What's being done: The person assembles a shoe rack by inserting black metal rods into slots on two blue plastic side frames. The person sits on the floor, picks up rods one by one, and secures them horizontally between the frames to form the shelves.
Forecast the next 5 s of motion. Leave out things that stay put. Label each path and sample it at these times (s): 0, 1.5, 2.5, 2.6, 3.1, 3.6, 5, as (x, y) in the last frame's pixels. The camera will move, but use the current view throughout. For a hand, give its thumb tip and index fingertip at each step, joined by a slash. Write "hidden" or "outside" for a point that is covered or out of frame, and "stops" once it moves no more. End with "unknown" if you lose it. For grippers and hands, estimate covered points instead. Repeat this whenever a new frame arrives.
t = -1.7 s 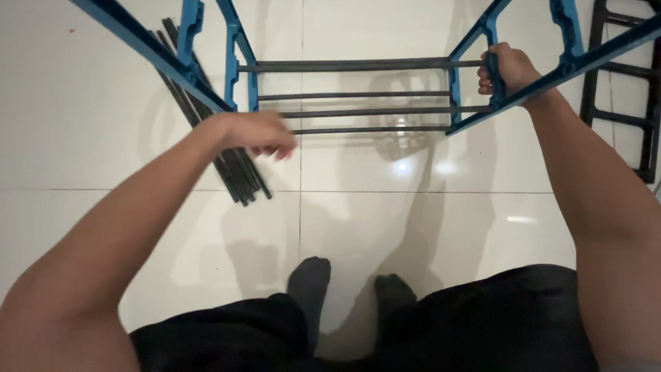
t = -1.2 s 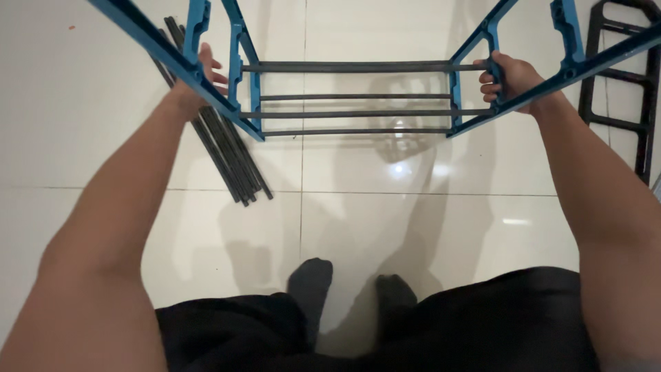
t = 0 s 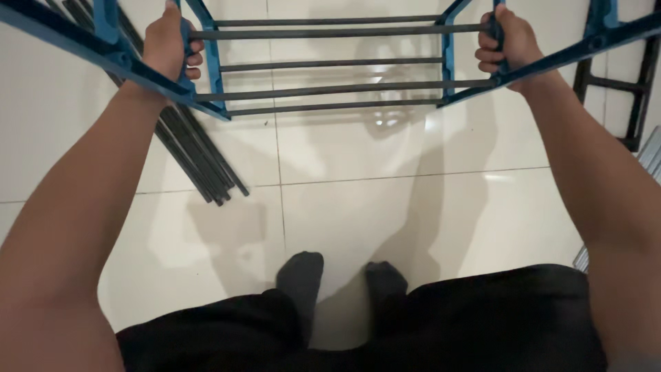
blue shoe rack with black rods: (336, 52) (365, 52) (398, 32) (403, 39) (411, 38) (399, 11) (408, 3)
left hand: (168, 6)/(188, 39) (218, 15)/(238, 33) (264, 25)/outside (276, 19)/outside (301, 42)/(303, 4) (334, 70)/(340, 40) (230, 141)/(230, 128)
right hand: (503, 8)/(485, 28) (574, 34)/(553, 38) (336, 124)/(343, 109) (336, 125)/(348, 118) (367, 135)/(372, 126) (437, 80)/(448, 77) (456, 44)/(481, 0)

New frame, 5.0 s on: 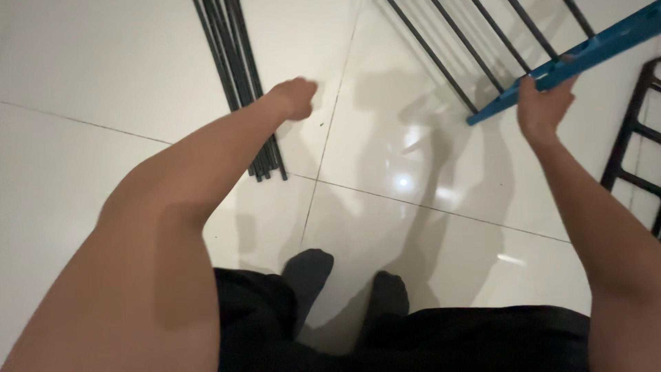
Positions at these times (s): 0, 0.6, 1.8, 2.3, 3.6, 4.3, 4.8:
blue shoe rack with black rods: (506, 41) (443, 44) (464, 12) (464, 12) (454, 42) (472, 42) (463, 37)
black metal rod: hidden (261, 91) (463, 46) (508, 78) (472, 63) (491, 59) (475, 70)
left hand: (306, 107)/(308, 97) (280, 173)/(289, 167) outside outside (322, 18)/(319, 20) (354, 12)/(327, 32) (334, 23)/(326, 32)
right hand: (534, 87)/(568, 58) (554, 99)/(589, 57) (458, 31)/(459, 15) (453, 58)/(450, 47) (439, 56)/(423, 44) (448, 50)/(434, 37) (414, 58)/(417, 55)

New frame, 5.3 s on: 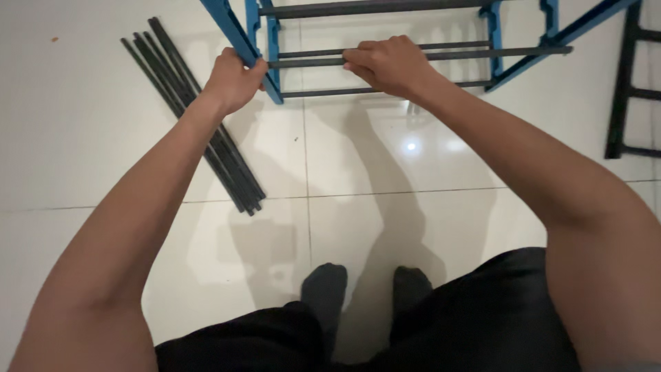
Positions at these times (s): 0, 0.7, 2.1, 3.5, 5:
blue shoe rack with black rods: (382, 31) (380, 31) (367, 46) (362, 48) (366, 64)
black metal rod: (418, 57) (393, 55) (389, 63) (379, 63) (367, 99)
left hand: (262, 61)/(252, 68) (405, 68)/(412, 56) (494, 66)/(496, 65) (464, 61)/(481, 56) (480, 66)/(513, 52)
right hand: (348, 68)/(353, 61) (526, 34)/(539, 57) (560, 40)/(577, 28) (555, 39)/(570, 26) (544, 90)/(538, 66)

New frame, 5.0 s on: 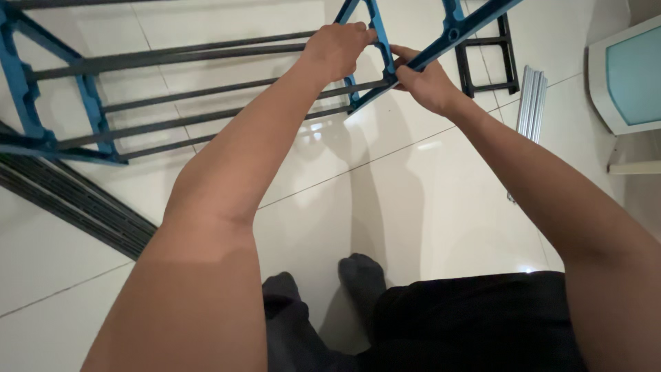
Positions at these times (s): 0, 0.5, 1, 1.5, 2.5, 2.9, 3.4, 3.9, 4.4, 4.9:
blue shoe rack with black rods: (222, 77) (219, 81) (215, 80) (212, 83) (212, 84) (212, 84) (218, 85) (217, 78) (211, 77) (202, 72)
black metal rod: (232, 113) (232, 113) (232, 113) (225, 129) (222, 127) (223, 126) (232, 127) (234, 123) (226, 122) (228, 114)
left hand: (341, 55)/(368, 37) (370, 44)/(369, 21) (360, 38)/(370, 28) (346, 44)/(361, 27) (353, 43)/(360, 29) (359, 39)/(359, 32) (363, 90)/(356, 59) (359, 91)/(349, 86) (357, 93)/(350, 81) (219, 136)/(212, 142)
right hand: (400, 72)/(391, 48) (399, 70)/(389, 48) (397, 76)/(396, 52) (388, 73)/(387, 57) (379, 85)/(383, 61) (378, 85)/(386, 57) (379, 85)/(384, 57) (379, 86)/(381, 56) (372, 87)/(376, 58) (368, 72)/(356, 46)

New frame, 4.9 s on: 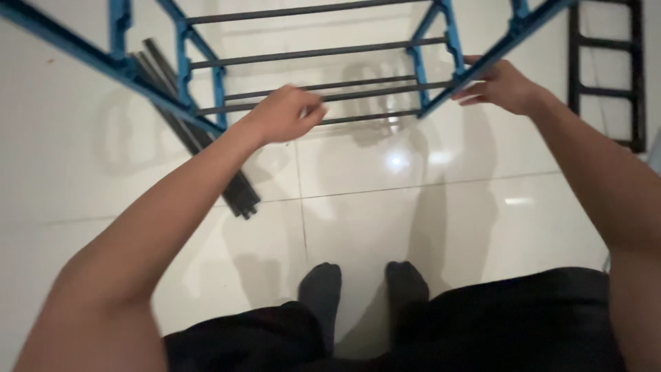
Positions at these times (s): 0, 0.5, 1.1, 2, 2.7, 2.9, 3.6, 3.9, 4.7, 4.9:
blue shoe rack with black rods: (320, 64) (322, 69) (332, 64) (341, 62) (346, 63) (345, 54) (346, 47) (344, 53) (346, 60) (343, 60)
left hand: (322, 111)/(315, 116) (156, 90)/(169, 103) (189, 49)/(200, 73) (216, 45)/(230, 64) (216, 37)/(234, 59) (211, 50)/(239, 68) (212, 52)/(216, 67) (211, 48)/(221, 65) (225, 40)/(231, 75) (220, 37)/(229, 67)
right hand: (463, 86)/(458, 63) (464, 56)/(452, 63) (483, 43)/(471, 67) (478, 29)/(472, 66) (492, 31)/(457, 63) (498, 42)/(458, 69) (497, 37)/(484, 69) (494, 39)/(482, 72) (491, 43)/(474, 69) (489, 43)/(474, 67)

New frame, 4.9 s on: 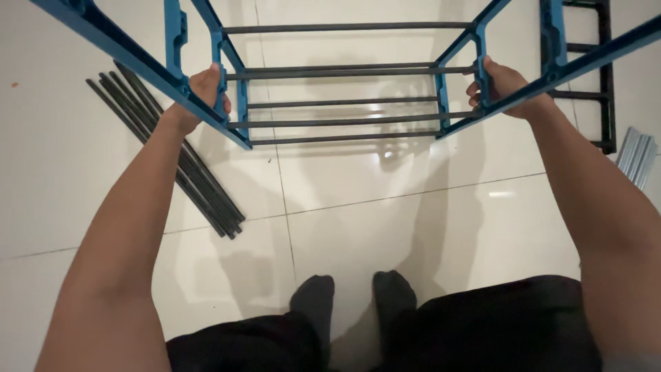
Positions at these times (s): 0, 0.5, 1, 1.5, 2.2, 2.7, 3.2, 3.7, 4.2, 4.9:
blue shoe rack with black rods: (346, 81) (347, 82) (365, 48) (370, 20) (377, 4) (378, 28) stops
left hand: (212, 60)/(221, 89) (228, 140)/(215, 119) (239, 79)/(230, 78) (234, 83)/(228, 80) (243, 88)/(230, 81) (254, 116)/(234, 101) (246, 234)/(239, 236) (241, 239)/(248, 245) (240, 237)/(245, 240) (261, 239)/(272, 243)
right hand: (491, 55)/(476, 79) (474, 129)/(478, 128) (487, 88)/(491, 95) (498, 81)/(498, 85) (498, 73)/(493, 81) (497, 94)/(512, 86) (376, 172)/(376, 166) (361, 180)/(360, 176) (339, 190)/(338, 184) (221, 213)/(225, 212)

